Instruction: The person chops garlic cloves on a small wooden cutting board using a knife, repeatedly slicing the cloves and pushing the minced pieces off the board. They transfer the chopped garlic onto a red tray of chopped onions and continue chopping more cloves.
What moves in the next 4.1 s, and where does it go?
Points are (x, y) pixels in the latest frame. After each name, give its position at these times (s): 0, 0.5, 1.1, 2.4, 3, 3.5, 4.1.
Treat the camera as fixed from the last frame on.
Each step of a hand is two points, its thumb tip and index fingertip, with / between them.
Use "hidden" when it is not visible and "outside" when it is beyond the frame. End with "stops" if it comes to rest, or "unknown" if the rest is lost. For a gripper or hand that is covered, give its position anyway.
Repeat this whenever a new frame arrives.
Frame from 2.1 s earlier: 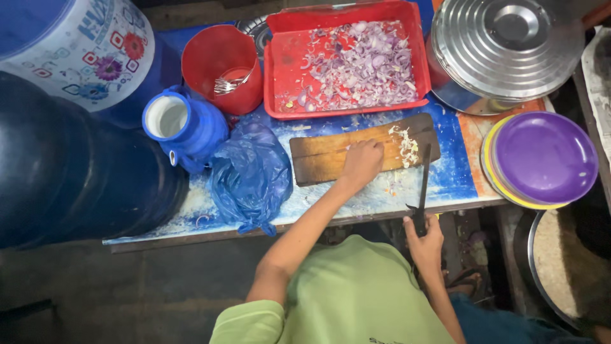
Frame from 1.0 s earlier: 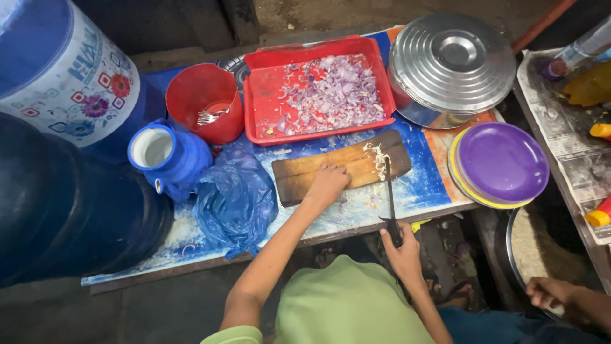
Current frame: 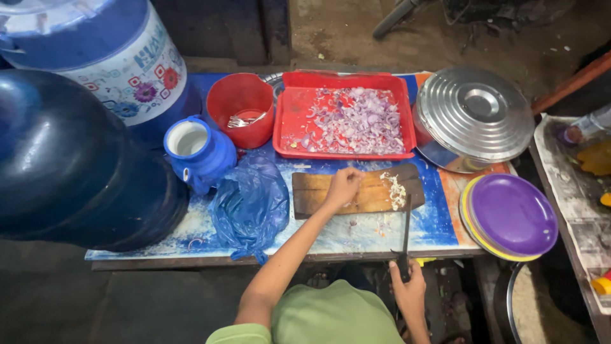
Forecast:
black kitchen knife: (406, 239) (435, 239) (427, 251) (419, 248) (416, 249) (432, 257) (407, 247)
left hand: (358, 176)/(363, 175) (382, 135)/(383, 136) (375, 157)/(364, 128) (370, 221)/(371, 217) (376, 148)/(371, 151) (375, 133)/(375, 123) (351, 187)/(351, 186)
right hand: (393, 264)/(399, 263) (419, 262)/(424, 263) (413, 272)/(419, 272) (409, 271)/(416, 268) (405, 275)/(412, 273) (419, 282)/(425, 281) (400, 275)/(408, 270)

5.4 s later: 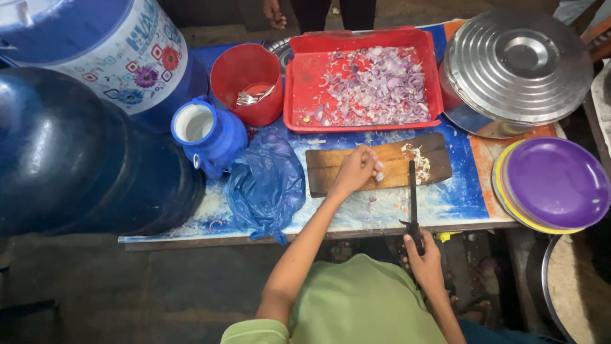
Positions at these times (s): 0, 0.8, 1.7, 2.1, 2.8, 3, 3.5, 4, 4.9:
black kitchen knife: (413, 207) (420, 183) (419, 165) (408, 181) (401, 172) (400, 173) (428, 181) (463, 180) (463, 178)
small pale garlic clove: (379, 177) (379, 177) (379, 177) (387, 169) (388, 156) (388, 154) hidden hidden hidden
left hand: (374, 158)/(374, 158) (376, 174)/(373, 166) (375, 163)/(373, 154) (394, 169)/(386, 158) (389, 159)/(387, 158) (388, 159)/(385, 158) (387, 155)/(385, 152) (412, 176)/(407, 159) (401, 176)/(404, 170)
right hand: (406, 238)/(409, 231) (408, 215)/(417, 215) (413, 196)/(424, 196) (414, 205)/(418, 208) (407, 198)/(417, 201) (404, 198)/(416, 201) (430, 209)/(437, 212) (455, 209)/(451, 212) (456, 205)/(452, 208)

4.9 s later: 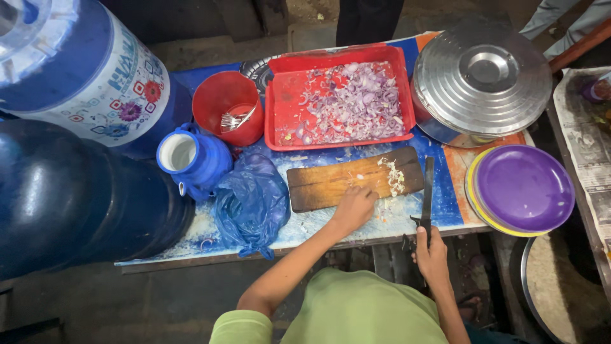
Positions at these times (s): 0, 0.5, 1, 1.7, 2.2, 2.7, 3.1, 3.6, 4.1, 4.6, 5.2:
black kitchen knife: (427, 203) (432, 205) (419, 203) (380, 207) (368, 204) (358, 204) (358, 206) (369, 220) (375, 215) (385, 216) (381, 216)
left hand: (371, 203)/(373, 197) (347, 135)/(344, 128) (345, 178)/(346, 173) (355, 196)/(353, 189) (353, 196)/(350, 189) (346, 197)/(345, 190) (347, 198)/(345, 190) (345, 200)/(343, 190) (345, 199)/(343, 189) (366, 202)/(365, 195) (345, 196)/(344, 194)
right hand: (420, 229)/(419, 230) (423, 232)/(424, 232) (414, 231)/(414, 232) (385, 232)/(387, 233) (372, 230)/(379, 228) (361, 230)/(369, 229) (362, 231)/(373, 232) (372, 245)/(383, 247) (375, 240)/(379, 238) stops

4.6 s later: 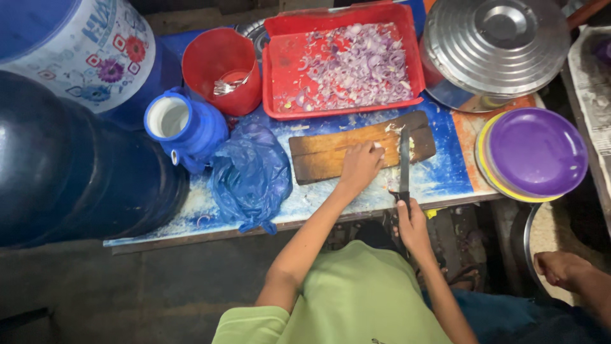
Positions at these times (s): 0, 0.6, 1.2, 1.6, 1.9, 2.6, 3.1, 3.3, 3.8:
black kitchen knife: (404, 175) (399, 175) (400, 179) (400, 182) (392, 180) (379, 186) (392, 184) (395, 183) (387, 179)
left hand: (383, 161)/(382, 154) (359, 157)/(358, 154) (356, 151)/(354, 147) (358, 148)/(352, 147) (358, 145)/(356, 142) (346, 130)/(348, 127) (342, 75)/(335, 52) (337, 85)/(335, 58) (365, 153)/(362, 149)
right hand: (400, 203)/(396, 207) (397, 204)/(394, 204) (397, 206)/(394, 206) (399, 208)/(396, 208) (393, 205)/(394, 204) (386, 214)/(395, 216) (395, 214)/(398, 210) (397, 212)/(400, 208) (389, 206)/(394, 205)

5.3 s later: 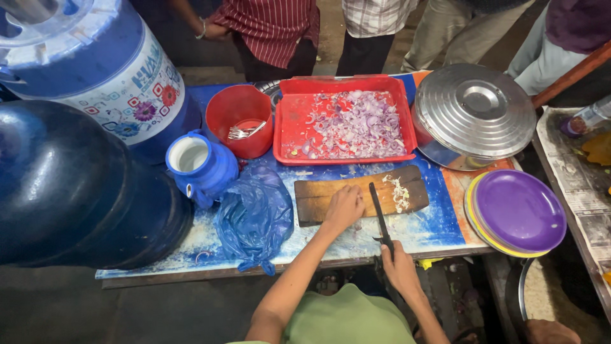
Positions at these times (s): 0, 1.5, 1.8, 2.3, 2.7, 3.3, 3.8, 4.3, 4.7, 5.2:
black kitchen knife: (382, 223) (397, 227) (398, 229) (396, 230) (398, 235) (393, 237) (398, 235) (397, 226) (394, 210) (393, 222)
left hand: (359, 198)/(358, 195) (374, 177)/(375, 176) (358, 137)/(366, 112) (374, 197)/(375, 191) (361, 217)/(365, 213) (365, 216)/(370, 211) (374, 180)/(373, 178) (370, 214)/(371, 211) (363, 213)/(367, 204) (362, 206)/(359, 208)
right hand: (384, 246)/(388, 246) (397, 254)/(400, 252) (398, 256)/(401, 255) (396, 257)/(399, 254) (398, 260)/(402, 254) (393, 263)/(397, 259) (394, 259)/(395, 255) (394, 247)/(392, 248) (391, 236)/(395, 228) (391, 239)/(392, 238)

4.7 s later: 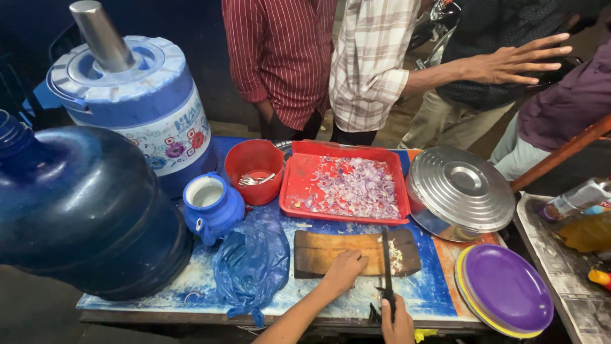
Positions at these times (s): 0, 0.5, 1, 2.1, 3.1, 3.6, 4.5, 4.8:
black kitchen knife: (388, 273) (386, 286) (376, 281) stops
left hand: (357, 272)/(362, 264) (357, 265)/(353, 267) (355, 255)/(352, 256) (352, 259)/(350, 258) (351, 261)/(352, 259) (352, 259)/(350, 260) (350, 212)/(349, 195) (349, 222)/(348, 210)
right hand: (384, 300)/(388, 293) (383, 304)/(385, 304) (376, 289)/(361, 298) (374, 299)/(374, 305) (374, 303)/(378, 299) (373, 305)/(378, 300) stops

